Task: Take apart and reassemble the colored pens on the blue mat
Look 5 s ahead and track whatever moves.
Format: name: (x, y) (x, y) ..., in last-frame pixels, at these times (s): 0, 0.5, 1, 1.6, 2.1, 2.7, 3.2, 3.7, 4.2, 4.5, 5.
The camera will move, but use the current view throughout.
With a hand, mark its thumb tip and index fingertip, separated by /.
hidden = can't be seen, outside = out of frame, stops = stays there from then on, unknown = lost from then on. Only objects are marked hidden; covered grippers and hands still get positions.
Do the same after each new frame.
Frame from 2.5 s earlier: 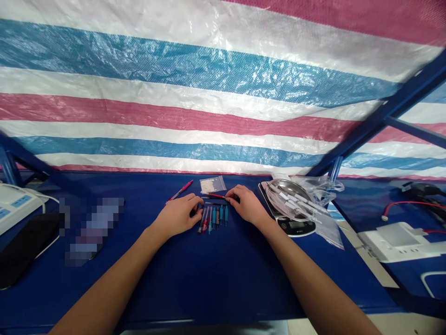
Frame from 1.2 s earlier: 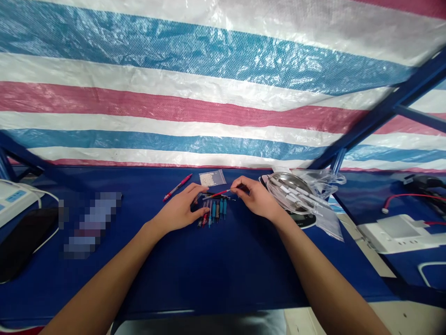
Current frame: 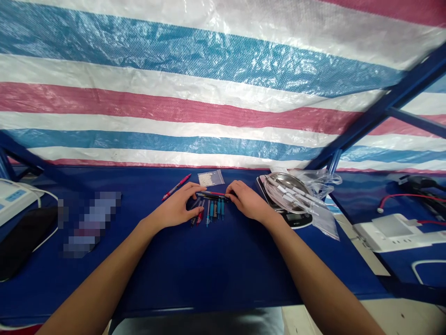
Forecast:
red ink refill: (218, 195) (218, 191) (218, 195) (218, 199) (218, 201) (213, 191) (194, 175) (200, 176) (213, 191) (214, 193) (210, 195)
pink pen barrel: (200, 215) (200, 215) (200, 218) (201, 220) (199, 220) (200, 205) (191, 194) (193, 196) hidden hidden hidden
teal pen grip section: (223, 208) (223, 208) (223, 208) (223, 208) (223, 208) (223, 208) (227, 213) (228, 190) (233, 178) (232, 179) (224, 187)
left hand: (204, 210)/(209, 192) (206, 213)/(209, 190) (206, 215)/(209, 190) (208, 217)/(205, 214) (207, 217)/(205, 215) (206, 203)/(206, 203) (195, 183)/(195, 185) (200, 188)/(199, 187) (206, 200)/(207, 199) stops
right hand: (230, 195)/(228, 198) (228, 189)/(226, 188) (229, 189)/(227, 191) (228, 189)/(226, 193) (226, 190)/(224, 194) (221, 200)/(220, 191) (226, 225)/(233, 207) (231, 194)/(224, 185) (234, 179)/(235, 181) (235, 179)/(236, 181) (226, 188)/(227, 187)

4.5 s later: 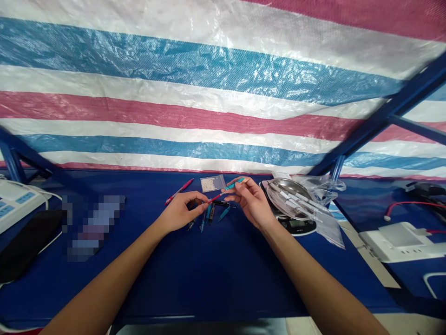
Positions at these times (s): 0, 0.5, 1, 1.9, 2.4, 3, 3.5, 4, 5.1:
pink pen barrel: hidden hidden (194, 188) (194, 189) (169, 185) (180, 194) hidden hidden hidden
teal pen grip section: (235, 184) (227, 192) (217, 198) (211, 198) (188, 183) (189, 181) (184, 182) stops
blue pen barrel: (193, 215) (193, 215) (193, 215) (193, 215) (193, 215) (193, 215) (193, 215) (197, 205) (200, 205)
left hand: (209, 205)/(210, 205) (208, 205)/(210, 204) (202, 193)/(201, 187) (206, 196)/(203, 193) (184, 184)/(180, 184) (183, 190)/(183, 189) (200, 208)/(201, 202) (201, 209)/(203, 202) (203, 213)/(205, 204)
right hand: (237, 184)/(238, 186) (229, 193)/(229, 192) (217, 203)/(219, 200) (214, 202)/(217, 206) (223, 200)/(222, 199) (227, 203)/(223, 202) (230, 198)/(227, 199) (228, 202)/(226, 204) (217, 209)/(217, 200)

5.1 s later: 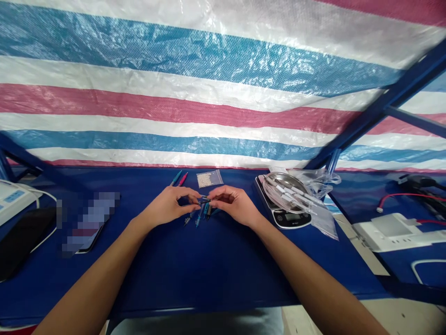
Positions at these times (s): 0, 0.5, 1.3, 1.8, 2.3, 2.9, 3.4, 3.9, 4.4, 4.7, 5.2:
blue pen barrel: (195, 199) (187, 187) hidden hidden (185, 188) (188, 186) (188, 187) (191, 193) (171, 184) (160, 180) (145, 174)
blue pen grip section: hidden (216, 199) (230, 177) (222, 186) (214, 190) (210, 193) (210, 193) (212, 193) (177, 175) (175, 175) (166, 166)
dark ink refill: (206, 198) (196, 174) (211, 188) (209, 194) hidden hidden hidden hidden hidden hidden hidden
left hand: (199, 207)/(201, 199) (194, 183)/(196, 180) (205, 197)/(208, 194) (204, 197)/(209, 193) (199, 191)/(195, 177) (203, 190)/(201, 185) (202, 191)/(201, 184) (205, 198)/(205, 190) (176, 181)/(173, 181) (176, 181)/(172, 178) (179, 187)/(178, 178)
right hand: (212, 203)/(212, 194) (221, 204)/(221, 198) (231, 182)/(234, 182) (225, 186)/(227, 184) (215, 196)/(218, 193) (217, 193)/(215, 199) (215, 195)/(215, 192) (217, 190)/(217, 196) (216, 192)/(215, 188) (219, 199)/(216, 195) (218, 199)/(216, 197)

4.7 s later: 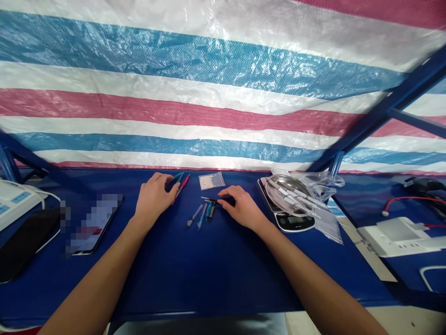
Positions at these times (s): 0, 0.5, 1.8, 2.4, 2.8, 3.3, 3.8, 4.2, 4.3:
pink pen: (183, 185) (182, 186) (169, 173) (180, 181) (174, 182) (180, 178) (175, 185) stops
pink pen barrel: hidden hidden (165, 174) (163, 191) (161, 202) stops
teal pen grip section: hidden hidden (162, 167) (171, 179) (176, 187) stops
blue pen barrel: (175, 192) (166, 190) stops
blue pen grip section: (178, 177) (168, 168) (168, 168) (168, 168) (168, 169) (178, 173) stops
gray pen barrel: (194, 217) (194, 217) (194, 217) (194, 217) (194, 217) (194, 217) (193, 217) (201, 203) (201, 203)
dark ink refill: (210, 198) (210, 198) (210, 198) (210, 198) (212, 197) (214, 198) (219, 196) stops
left hand: (178, 183)/(174, 181) (181, 189)/(180, 180) (178, 175)/(176, 173) (181, 184)/(178, 177) (161, 177)/(165, 174) (175, 180)/(177, 179) (198, 209)/(199, 200) stops
right hand: (221, 201)/(218, 198) (220, 201)/(218, 200) (220, 201)/(218, 200) (220, 202)/(218, 200) (226, 202)/(219, 201) (227, 201)/(223, 201) (229, 196)/(221, 198) (226, 197)/(220, 198) (225, 197)/(221, 197)

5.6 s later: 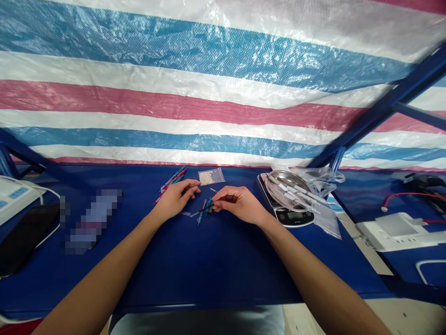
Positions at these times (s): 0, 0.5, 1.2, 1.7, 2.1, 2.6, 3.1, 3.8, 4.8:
gray pen barrel: (190, 214) (190, 214) (189, 191) (192, 194) (195, 196) (198, 199) (197, 199) (195, 188) (195, 186)
gray pen grip section: (209, 209) (209, 209) (209, 210) (213, 206) (223, 184) (225, 180) (225, 180) (214, 190) (215, 192)
dark ink refill: hidden hidden (196, 178) (191, 175) (201, 186) (211, 190) (209, 192) hidden hidden
left hand: (196, 189)/(201, 184) (197, 188)/(201, 185) (194, 181)/(198, 195) (193, 181)/(198, 187) (202, 191)/(209, 189) (206, 199)/(213, 203) (207, 199)/(214, 200) (200, 192)/(196, 173) (205, 189)/(204, 186)
right hand: (215, 204)/(214, 201) (215, 202)/(213, 200) (210, 209)/(210, 190) (216, 207)/(213, 205) (227, 184)/(227, 175) (228, 184)/(230, 176) (230, 183)/(232, 175) (219, 194)/(223, 190) (222, 186)/(217, 198)

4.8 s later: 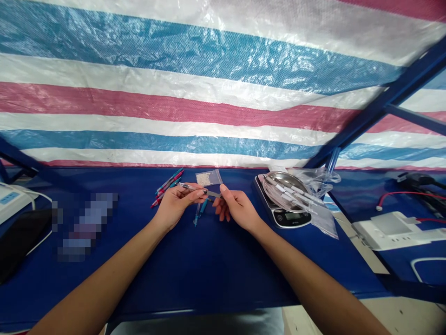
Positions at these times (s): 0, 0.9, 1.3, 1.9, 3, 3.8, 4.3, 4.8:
gray pen barrel: (192, 189) (195, 193) (198, 210) hidden (167, 195) (167, 195) hidden hidden
gray pen grip section: (213, 195) (212, 189) (211, 198) hidden (181, 182) stops
blue pen barrel: (197, 216) (197, 216) (197, 216) (197, 216) (202, 204) (202, 204) (202, 204) (198, 210)
blue pen grip section: (202, 207) (202, 207) (202, 207) (202, 207) (202, 207) (212, 210) (223, 189) (232, 191)
left hand: (203, 191)/(202, 188) (194, 187)/(200, 179) (205, 204)/(210, 200) (194, 193)/(192, 185) (206, 208)/(207, 199) (205, 205)/(208, 199) (202, 202)/(203, 198) (196, 205)/(195, 205)
right hand: (219, 188)/(215, 200) (220, 191)/(221, 190) (216, 196)/(216, 195) (219, 202)/(218, 200) (224, 199)/(215, 200) (221, 208)/(215, 209) (224, 195)/(219, 182) (238, 191)/(232, 190)

